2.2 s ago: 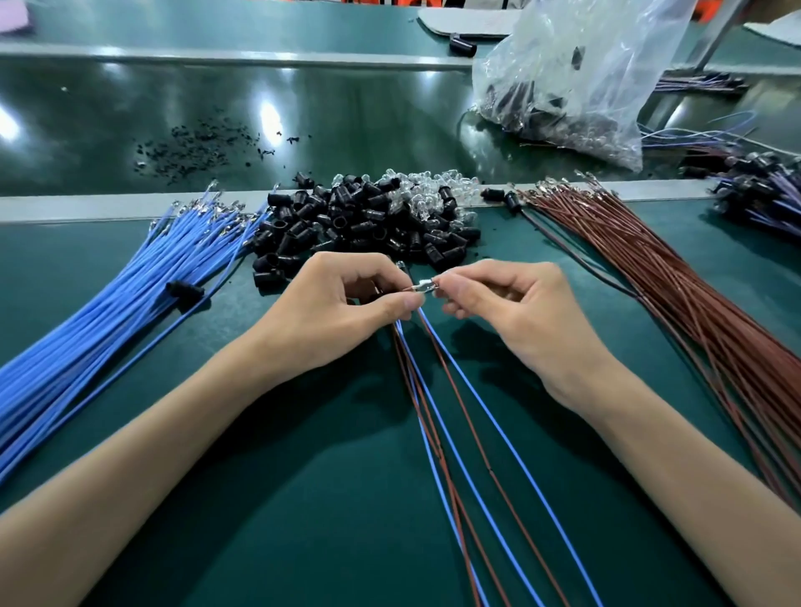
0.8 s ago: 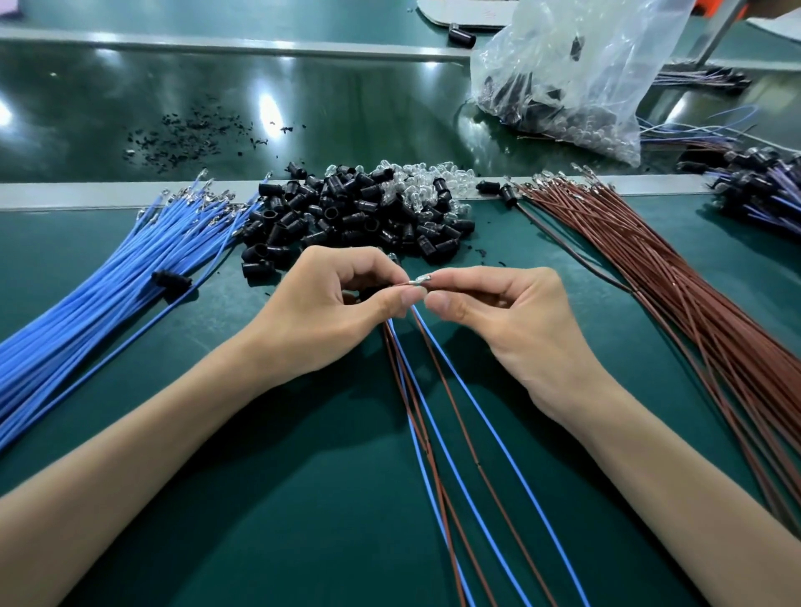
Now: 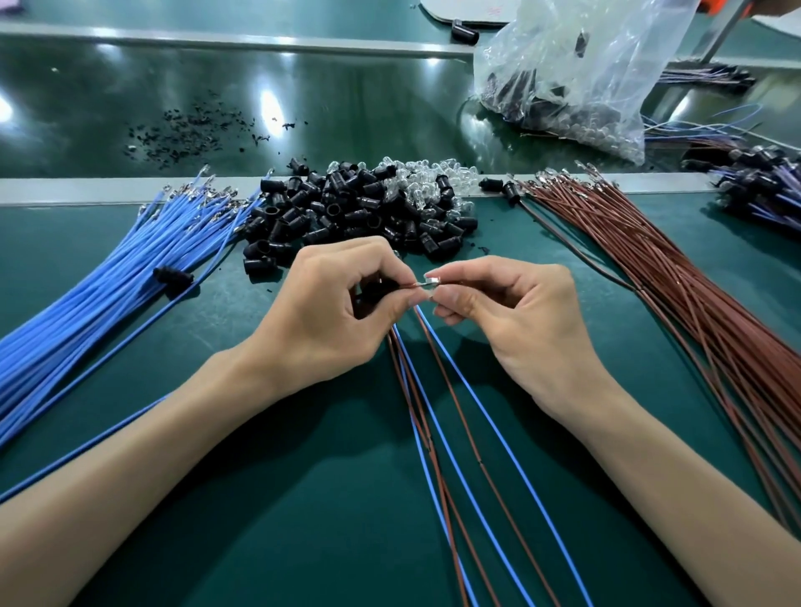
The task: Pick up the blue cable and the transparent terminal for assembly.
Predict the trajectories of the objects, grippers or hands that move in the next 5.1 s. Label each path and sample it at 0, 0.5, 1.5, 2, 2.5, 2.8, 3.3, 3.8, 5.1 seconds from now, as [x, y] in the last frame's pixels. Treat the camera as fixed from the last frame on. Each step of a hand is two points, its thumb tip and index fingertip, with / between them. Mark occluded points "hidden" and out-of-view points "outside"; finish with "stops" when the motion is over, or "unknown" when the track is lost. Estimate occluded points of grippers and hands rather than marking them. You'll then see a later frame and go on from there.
blue and brown cable pair with black terminal: [373, 292] [367, 284] [359, 283] [365, 286] [361, 286] [364, 283] [368, 267] [401, 297] [385, 332]
small transparent terminal: [429, 284] [424, 270] [422, 253] [429, 258] [428, 257] [431, 250] [431, 241] [450, 260] [442, 294]
left hand: [426, 287]/[408, 291] [428, 279]/[416, 287] [428, 265]/[421, 277] [435, 267]/[428, 281] [432, 265]/[425, 279] [436, 260]/[434, 250] [435, 241]/[440, 244] [448, 251]/[454, 269] [452, 298]/[443, 325]
right hand: [429, 294]/[429, 279] [438, 278]/[429, 269] [434, 277]/[432, 236] [438, 284]/[442, 257] [437, 277]/[439, 250] [438, 274]/[443, 244] [437, 276]/[449, 244] [447, 272]/[461, 236] [438, 301]/[439, 265]

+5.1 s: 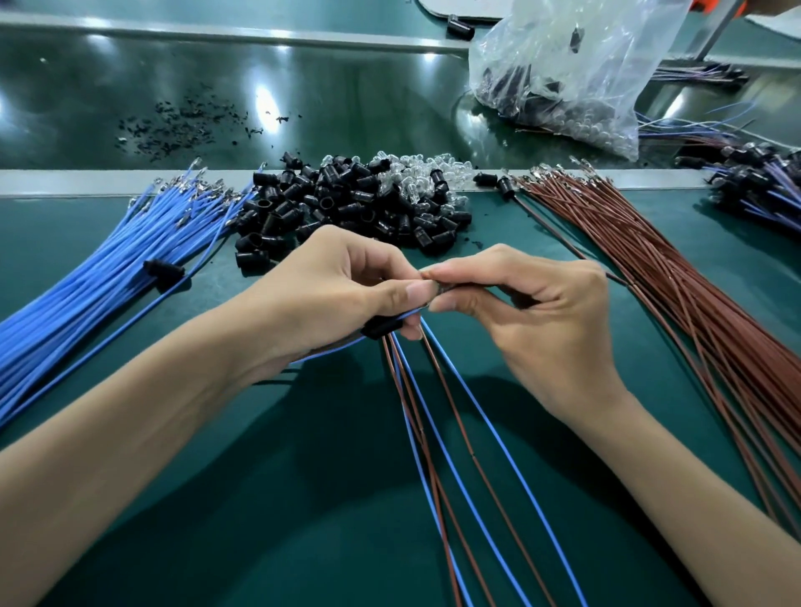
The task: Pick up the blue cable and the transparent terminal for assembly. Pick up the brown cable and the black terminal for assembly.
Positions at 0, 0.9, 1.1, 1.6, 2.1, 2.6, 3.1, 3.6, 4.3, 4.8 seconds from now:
blue and brown cable pair with black terminal: [378, 325] [374, 318] [359, 312] [367, 300] [421, 298] [411, 306] [492, 377] [521, 448] stops
small transparent terminal: [436, 287] [435, 290] [468, 258] [464, 264] [474, 287] hidden hidden hidden hidden hidden
black terminal sleeve: hidden hidden hidden hidden hidden hidden hidden hidden [382, 223] [383, 265]
left hand: [445, 291]/[437, 317] [432, 291]/[433, 303] [420, 283]/[416, 322] [434, 270]/[422, 311] [443, 280]/[426, 323] [414, 306]/[391, 337] [500, 347]/[493, 389] [424, 282]/[418, 275] [379, 236]/[382, 199] [399, 261]/[405, 251]
right hand: [431, 295]/[433, 258] [428, 297]/[432, 265] [456, 263]/[466, 233] [443, 277]/[457, 244] [420, 312]/[417, 260] [419, 308]/[422, 299] [408, 207]/[429, 206] [411, 243]/[417, 230] [396, 224]/[385, 219] [514, 209]/[518, 194]

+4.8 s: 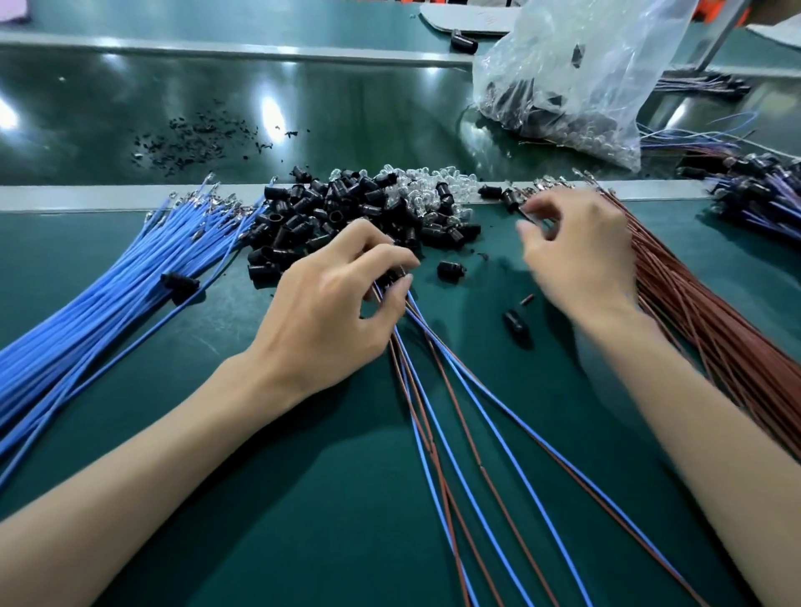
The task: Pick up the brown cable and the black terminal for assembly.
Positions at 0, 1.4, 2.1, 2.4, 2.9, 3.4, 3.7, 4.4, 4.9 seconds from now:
black terminal sleeve: [390, 277] [420, 287] [405, 333] [463, 366] [451, 331] [421, 283] [403, 255] [407, 268] [391, 266]
brown cable: hidden [540, 280] [496, 267] [481, 238] [418, 230] [461, 202] [525, 155] [595, 139] [607, 139]
left hand: [407, 274]/[413, 263] [447, 298]/[452, 282] [472, 340]/[485, 341] [468, 350]/[484, 357] [456, 316]/[474, 325] [461, 332]/[469, 342] [404, 245]/[414, 249] [427, 281]/[416, 259] [419, 267]/[425, 235]
right hand: [519, 221]/[522, 206] [584, 181]/[592, 176] [607, 202]/[595, 183] [605, 206]/[581, 184] [488, 221]/[494, 204] [428, 275]/[411, 290] [489, 221]/[481, 239] [496, 215]/[513, 219] [487, 217]/[505, 218]

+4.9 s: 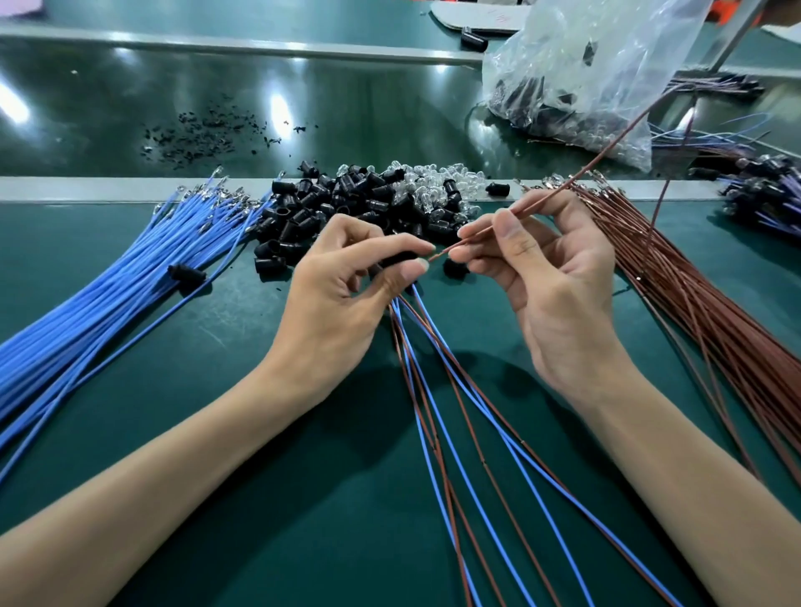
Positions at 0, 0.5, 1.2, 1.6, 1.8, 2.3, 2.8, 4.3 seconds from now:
black terminal sleeve: [398, 260] [391, 242] [413, 252] [422, 260] [425, 269] [433, 278] [425, 278] [431, 294]
brown cable: [619, 135] [613, 135] [665, 158] [666, 156] [652, 155] [664, 197] [648, 213] [478, 253]
left hand: [426, 262]/[433, 231] [388, 230]/[415, 215] [411, 259]/[410, 238] [431, 281]/[423, 250] [438, 287]/[435, 260] [444, 292]/[443, 270] [443, 293]/[437, 272] [449, 299]/[437, 292]
right hand: [496, 213]/[514, 214] [462, 237]/[478, 238] [495, 212]/[512, 215] [485, 214]/[502, 217] [467, 228]/[487, 230] [465, 230]/[485, 228] [428, 265]/[448, 256] [546, 197]/[540, 202]

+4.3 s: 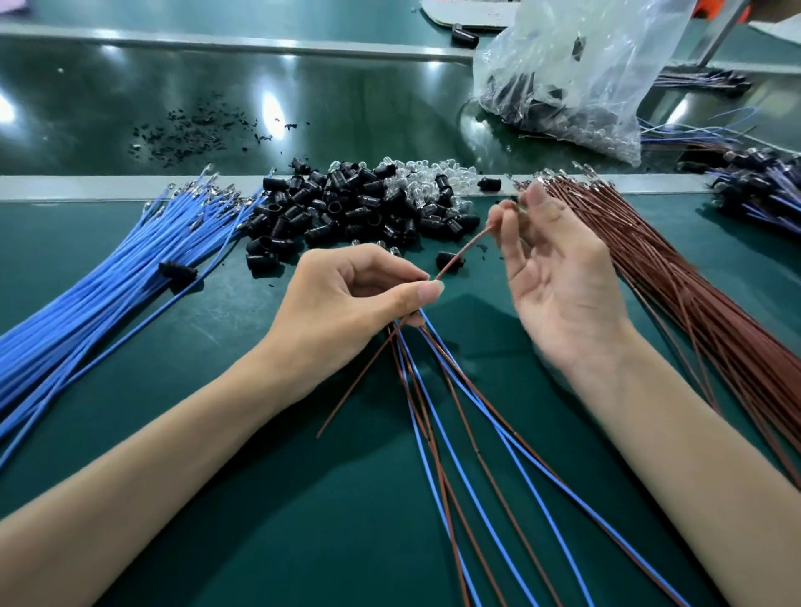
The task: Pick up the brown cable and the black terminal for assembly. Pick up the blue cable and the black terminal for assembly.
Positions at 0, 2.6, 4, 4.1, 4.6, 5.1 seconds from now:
black terminal sleeve: [423, 287] [407, 282] [406, 273] [399, 268] [418, 295] [417, 271]
brown cable: [469, 245] [345, 375] [379, 367] [374, 355] [389, 364] [386, 356]
blue cable: hidden [245, 264] [440, 222] [441, 217] [547, 185] [629, 209]
left hand: [441, 292]/[429, 285] [426, 271]/[414, 262] [404, 259]/[409, 260] [401, 253]/[410, 256] [441, 287]/[434, 278] [437, 300]/[427, 268]
right hand: [536, 188]/[530, 194] [336, 187]/[343, 174] [400, 309]/[403, 315] [422, 264]/[412, 298] [514, 194]/[514, 207] [486, 216]/[510, 201]

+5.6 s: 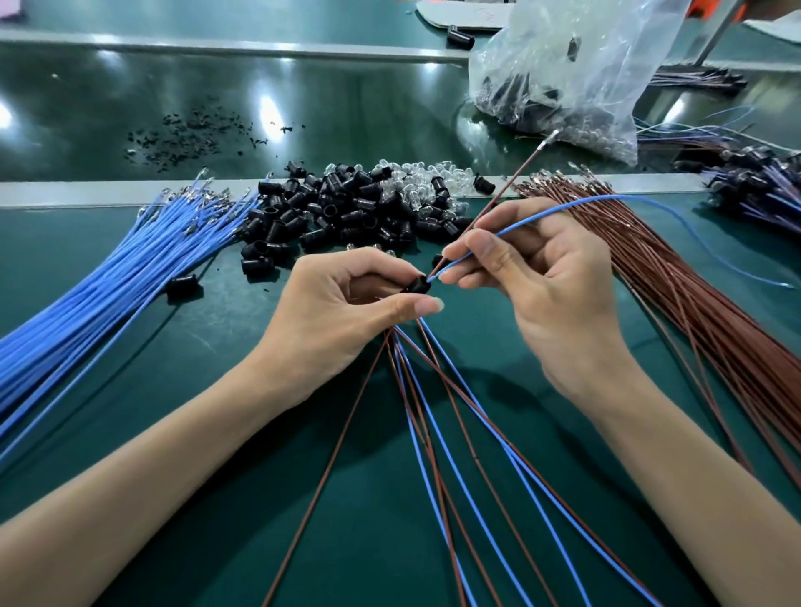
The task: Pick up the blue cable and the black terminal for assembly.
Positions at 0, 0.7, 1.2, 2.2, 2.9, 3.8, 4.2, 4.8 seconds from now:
black terminal sleeve: [417, 287] [426, 295] [432, 305] [428, 312] [392, 289] [385, 278] [384, 274] [391, 282]
brown cable: [374, 365] [376, 379] [385, 398] [393, 402] [303, 433] [275, 439] [287, 427] [271, 444]
blue cable: [613, 196] [592, 227] [527, 225] [447, 293] [252, 337] [203, 339] stops
left hand: [441, 311]/[430, 283] [446, 313]/[437, 298] [457, 316]/[448, 311] [450, 317]/[447, 315] [411, 292]/[416, 279] [401, 283]/[402, 273] [395, 280]/[402, 271] [403, 283]/[405, 267]
right hand: [465, 232]/[476, 228] [496, 208]/[480, 238] [479, 213]/[469, 254] [459, 213]/[441, 255] [432, 265]/[432, 251] [463, 253]/[467, 229] [500, 249]/[502, 240] [510, 265]/[497, 268]

